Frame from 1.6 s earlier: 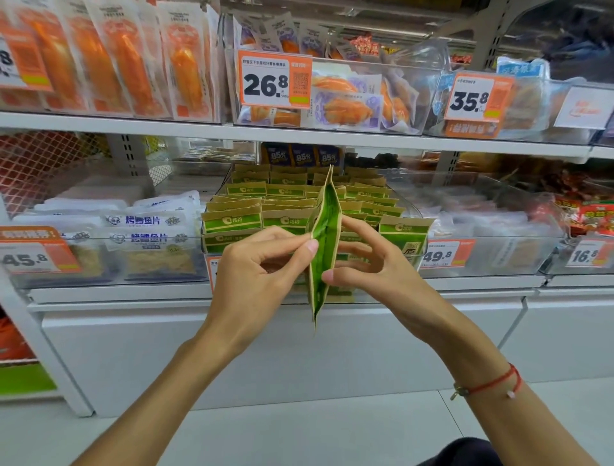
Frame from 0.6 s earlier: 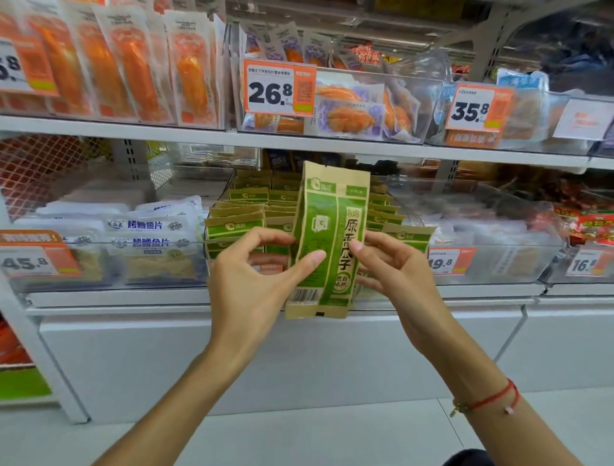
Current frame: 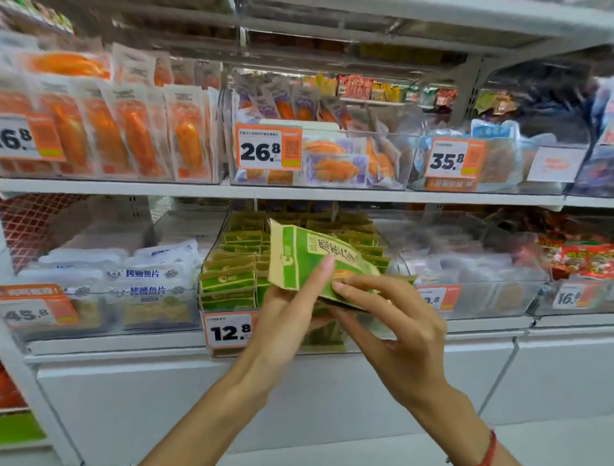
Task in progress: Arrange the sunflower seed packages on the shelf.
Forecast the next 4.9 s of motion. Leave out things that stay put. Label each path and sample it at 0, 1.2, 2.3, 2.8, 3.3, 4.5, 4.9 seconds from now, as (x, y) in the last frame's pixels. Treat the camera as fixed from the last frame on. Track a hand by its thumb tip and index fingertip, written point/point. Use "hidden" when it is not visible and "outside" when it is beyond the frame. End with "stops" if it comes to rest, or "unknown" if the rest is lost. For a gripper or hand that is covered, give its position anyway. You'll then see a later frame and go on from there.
green sunflower seed packet: (324, 267) (373, 235) (372, 250) (372, 250) (372, 250) hidden hidden
green sunflower seed packet: hidden hidden (367, 252) (367, 249) (368, 203) (304, 355) (305, 358)
left hand: (334, 264)/(333, 245) (368, 237)/(376, 232) (343, 246)/(346, 242) (331, 244)/(337, 241) (352, 211)/(350, 193) (295, 332)/(300, 307) (303, 339)/(304, 315)
right hand: (338, 298)/(339, 276) (376, 254)/(375, 229) (379, 244)/(379, 242) (374, 246)/(382, 246) (382, 195)/(382, 185) (307, 319)/(300, 306) (317, 314)/(302, 313)

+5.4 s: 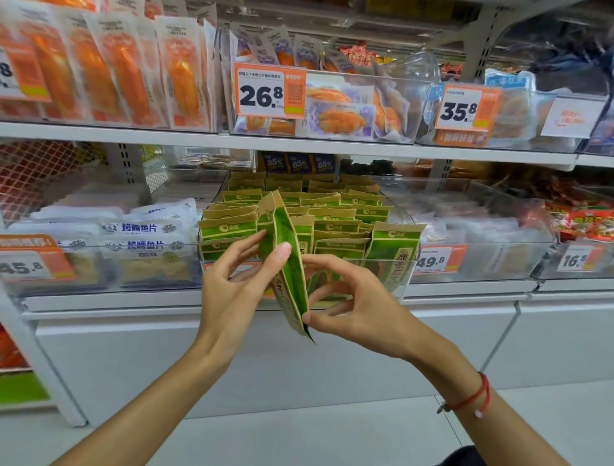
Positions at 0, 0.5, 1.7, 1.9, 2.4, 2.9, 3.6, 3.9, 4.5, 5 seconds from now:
green sunflower seed packet: (287, 266) (291, 260) (293, 249) (301, 249) (296, 263) (310, 295) (274, 242) (291, 246) (304, 239) (309, 228)
left hand: (284, 253)/(273, 228) (307, 252)/(249, 215) (286, 249)/(287, 248) (278, 242)/(293, 236) (300, 254)/(288, 231) (313, 293)/(306, 256) (285, 246)/(254, 224) (302, 258)/(269, 233) (297, 251)/(278, 237) (302, 244)/(303, 221)
right hand: (302, 315)/(292, 253) (310, 279)/(301, 247) (306, 282)/(320, 223) (312, 268)/(322, 225) (306, 264)/(295, 257) (333, 247)/(323, 244) (307, 278)/(300, 252) (303, 274)/(305, 244) (322, 259)/(330, 227) (323, 265)/(319, 241)

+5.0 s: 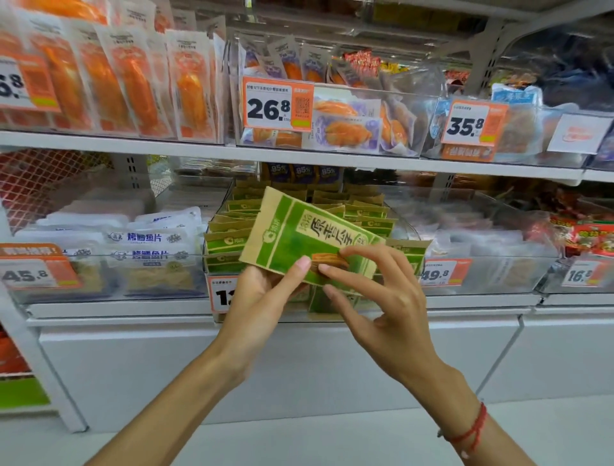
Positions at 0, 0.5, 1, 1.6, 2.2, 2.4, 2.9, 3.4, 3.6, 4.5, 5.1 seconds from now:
green sunflower seed packet: (315, 244) (382, 165) (375, 192) (385, 213) (378, 228) (374, 232) (375, 236) (376, 236) (376, 236) (376, 236) hidden
green sunflower seed packet: hidden hidden hidden hidden hidden hidden hidden hidden hidden (381, 216) (385, 185)
left hand: (308, 262)/(310, 237) (371, 181)/(378, 161) (362, 193)/(371, 184) (376, 214)/(380, 198) (371, 215)/(370, 213) (369, 219)/(368, 217) (348, 212)/(351, 194) (341, 209)/(348, 195) (355, 206)/(361, 192) (353, 221)/(359, 199) (360, 211)/(363, 173)
right hand: (328, 282)/(325, 258) (407, 161)/(399, 138) (394, 194)/(391, 188) (387, 208)/(385, 193) (386, 215)/(378, 213) (381, 219)/(372, 219) (381, 229)/(374, 226) (376, 219)/(381, 214) (380, 216)/(382, 216) (391, 219)/(387, 211) (398, 180)/(398, 162)

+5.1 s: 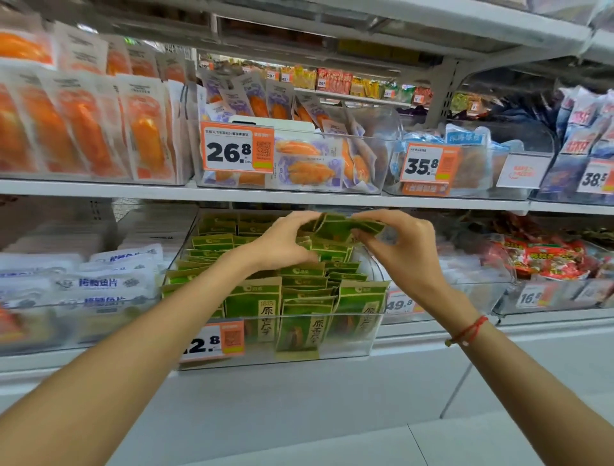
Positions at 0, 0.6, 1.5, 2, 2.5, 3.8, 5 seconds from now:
green sunflower seed packet: (345, 231) (297, 302) (275, 371) (253, 342) (277, 379) (253, 339) (279, 339)
left hand: (322, 254)/(325, 214) (285, 303)/(285, 281) (270, 351)/(268, 333) (243, 328)/(237, 305) (269, 346)/(270, 322) (257, 328)/(218, 287) (295, 353)/(278, 310)
right hand: (356, 229)/(355, 211) (312, 296)/(323, 260) (315, 312)/(308, 313) (276, 358)/(281, 319) (300, 331)/(286, 309) (280, 350)/(288, 307) (279, 355)/(307, 278)

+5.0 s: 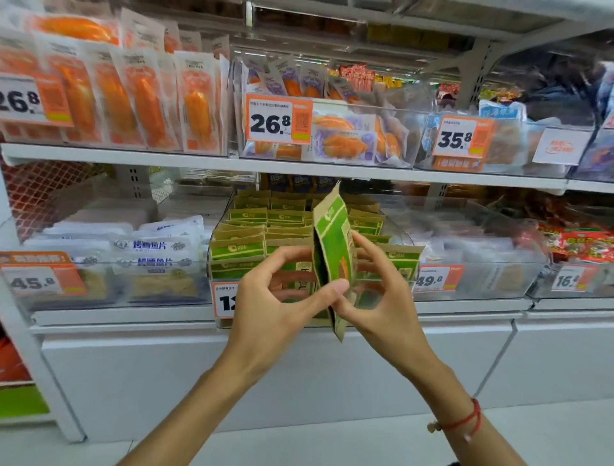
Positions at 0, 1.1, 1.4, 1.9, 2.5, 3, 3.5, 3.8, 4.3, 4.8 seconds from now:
green sunflower seed packet: (334, 258) (366, 192) (375, 205) (368, 222) (372, 224) (372, 224) hidden hidden hidden hidden
green sunflower seed packet: hidden hidden hidden hidden (365, 218) (373, 192) (370, 202) (357, 236) (323, 274) (319, 248)
left hand: (344, 280)/(327, 245) (351, 206)/(361, 193) (364, 206)/(363, 204) (358, 221)/(362, 215) (354, 207)/(354, 205) (364, 189)/(357, 166) (359, 187)/(359, 166) (373, 219)/(368, 187) (340, 268)/(329, 230) (337, 235)/(319, 208)
right hand: (326, 289)/(349, 228) (374, 209)/(381, 200) (380, 215)/(381, 207) (366, 222)/(364, 218) (381, 209)/(383, 207) (382, 188)/(380, 185) (377, 177)/(380, 178) (362, 195)/(373, 186) (346, 236)/(326, 235) (328, 263)/(330, 207)

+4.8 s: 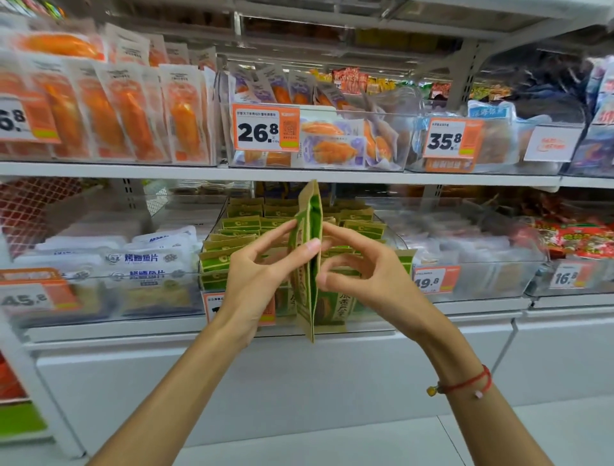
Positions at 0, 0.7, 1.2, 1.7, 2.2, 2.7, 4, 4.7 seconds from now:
green sunflower seed packet: (307, 259) (303, 245) (307, 233) (316, 245) (320, 272) (323, 243) (370, 172) (353, 204)
left hand: (324, 247)/(306, 219) (304, 237)/(295, 211) (290, 216)/(286, 200) (336, 251)/(323, 218) (334, 251)/(306, 217) (318, 234)/(295, 201) (355, 180)/(361, 169) (342, 206)/(340, 205)
right hand: (316, 275)/(316, 218) (317, 287)/(302, 232) (329, 252)/(331, 216) (331, 232)/(329, 225) (353, 233)/(332, 230) (330, 257)/(340, 206) (388, 181)/(392, 169) (371, 211)/(373, 209)

